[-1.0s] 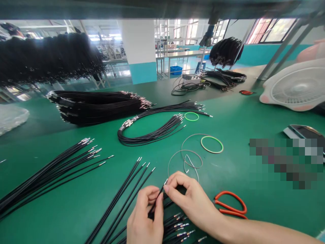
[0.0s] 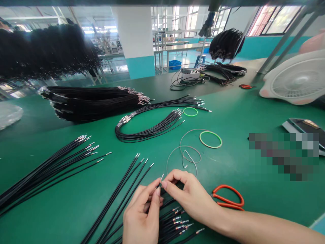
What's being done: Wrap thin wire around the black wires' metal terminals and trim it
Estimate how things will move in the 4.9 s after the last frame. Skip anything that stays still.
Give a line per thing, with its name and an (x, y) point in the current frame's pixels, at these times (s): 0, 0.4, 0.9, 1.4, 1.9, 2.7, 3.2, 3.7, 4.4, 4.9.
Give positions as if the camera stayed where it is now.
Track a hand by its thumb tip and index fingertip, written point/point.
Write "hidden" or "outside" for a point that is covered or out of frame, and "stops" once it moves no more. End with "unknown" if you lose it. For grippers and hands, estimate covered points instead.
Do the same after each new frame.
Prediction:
black wire with metal terminal: (158, 186) (158, 186) (158, 185) (159, 190) (154, 201) (155, 200) (154, 200) (159, 188) (157, 189) (165, 195)
left hand: (161, 190)/(160, 179) (161, 185)/(160, 180) (160, 187)/(157, 179) (160, 187)/(158, 182) (161, 191)/(164, 182) (160, 190)/(161, 183) (161, 191)/(163, 182) (162, 185)/(160, 181) (161, 186)/(152, 177) (160, 200)/(168, 198)
right hand: (162, 180)/(164, 190) (162, 180)/(162, 190) (162, 180)/(162, 189) (167, 183)/(172, 194) (167, 183)/(174, 193) (167, 183)/(172, 194) (167, 183)/(173, 193) (163, 182)/(169, 192) (170, 184)/(159, 176) (171, 174)/(174, 201)

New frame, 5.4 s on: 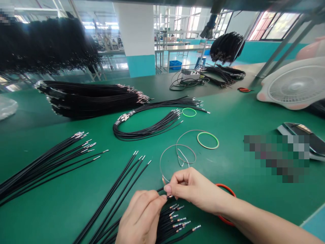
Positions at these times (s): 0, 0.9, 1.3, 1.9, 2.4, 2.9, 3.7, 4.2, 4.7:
orange-handled scissors: (225, 193) (225, 193) (225, 193) (222, 207) (209, 200) (211, 199) (220, 185) stops
black wire with metal terminal: (166, 199) (166, 197) (162, 195) (154, 199) (154, 204) (157, 203) (157, 186) (156, 188) (164, 199)
left hand: (155, 204)/(168, 198) (162, 204)/(171, 195) (163, 193)/(170, 193) (171, 193)/(173, 191) (173, 195)/(175, 197) (170, 196)/(168, 197) (160, 186)/(159, 184) (159, 186)/(157, 183) (157, 203)/(166, 199)
right hand: (163, 186)/(171, 196) (164, 184)/(172, 195) (162, 186)/(170, 192) (230, 200)/(216, 197) (196, 220)/(197, 189) (217, 191)/(204, 191) (164, 185)/(166, 192) (162, 182)/(162, 189) (167, 188)/(172, 204)

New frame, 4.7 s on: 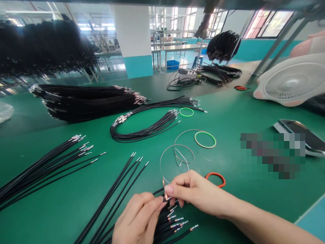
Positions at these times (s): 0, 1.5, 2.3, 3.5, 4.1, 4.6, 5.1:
orange-handled scissors: (216, 182) (216, 198) (217, 198) (219, 183) stops
black wire with metal terminal: (162, 200) (153, 204) (155, 209) (157, 192) (155, 189) (156, 190) (156, 194)
left hand: (156, 205)/(164, 200) (171, 198)/(172, 197) (174, 204)/(173, 203) (160, 190)/(158, 189) (158, 184)/(156, 190) (157, 184)/(157, 192) (158, 192)/(159, 196)
right hand: (164, 189)/(170, 205) (221, 186)/(207, 183) (226, 195)/(212, 193) (163, 188)/(165, 192) (160, 187)/(162, 194) (161, 186)/(162, 191) (164, 183)/(161, 187)

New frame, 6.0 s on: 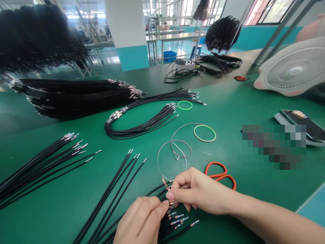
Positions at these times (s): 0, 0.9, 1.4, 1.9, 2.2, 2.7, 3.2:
orange-handled scissors: (218, 176) (218, 176) (219, 186) (209, 197) (199, 198) stops
black wire with metal terminal: (167, 205) (165, 200) (152, 201) (152, 203) stops
left hand: (156, 209)/(170, 204) (160, 200)/(170, 198) (167, 194)/(170, 192) (168, 195)/(171, 194) (170, 197)/(173, 198) stops
right hand: (165, 197)/(176, 204) (166, 193)/(169, 200) (223, 182)/(210, 177) (207, 203)/(196, 190) (187, 207)/(191, 191) (189, 206)/(193, 194) (187, 206)/(192, 194)

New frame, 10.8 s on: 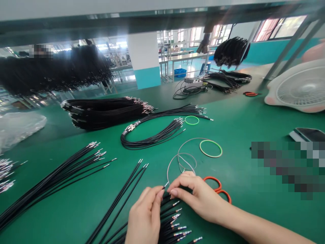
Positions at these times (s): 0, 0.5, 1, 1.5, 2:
left hand: (160, 191)/(167, 191) (162, 191)/(159, 184) (164, 197)/(161, 192) (163, 195)/(160, 190) (163, 196)/(164, 187)
right hand: (170, 188)/(170, 196) (168, 190)/(168, 200) (172, 193)/(172, 202) stops

